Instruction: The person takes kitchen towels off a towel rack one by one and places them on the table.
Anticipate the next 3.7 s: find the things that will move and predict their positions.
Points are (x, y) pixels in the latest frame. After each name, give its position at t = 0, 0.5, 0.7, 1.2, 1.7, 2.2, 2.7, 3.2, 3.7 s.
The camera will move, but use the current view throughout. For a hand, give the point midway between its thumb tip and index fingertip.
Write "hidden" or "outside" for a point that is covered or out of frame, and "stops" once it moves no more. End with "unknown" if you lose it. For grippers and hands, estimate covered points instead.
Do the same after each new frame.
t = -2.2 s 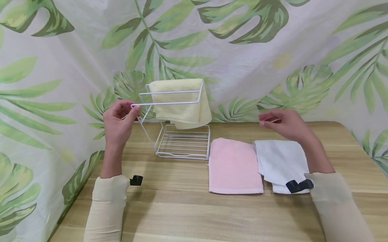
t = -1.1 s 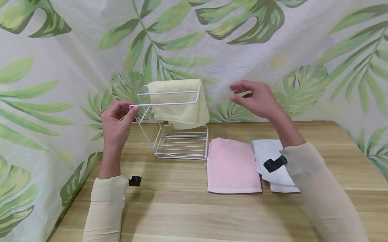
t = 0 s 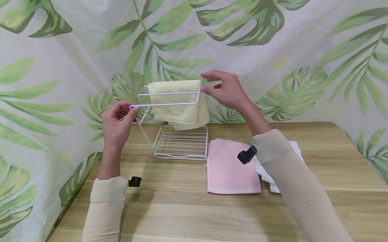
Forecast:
pale yellow towel: (179, 104) (179, 104) (179, 104) (179, 104) (179, 104) (180, 104) (180, 94) (186, 84) (197, 76)
right hand: (195, 83) (184, 79) (181, 80) (171, 79) (168, 84) (169, 83) (171, 71) (181, 62) (194, 53)

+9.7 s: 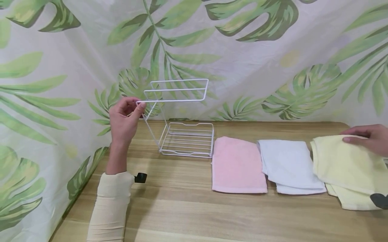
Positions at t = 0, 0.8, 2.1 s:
right hand: (332, 136) (323, 139) (327, 138)

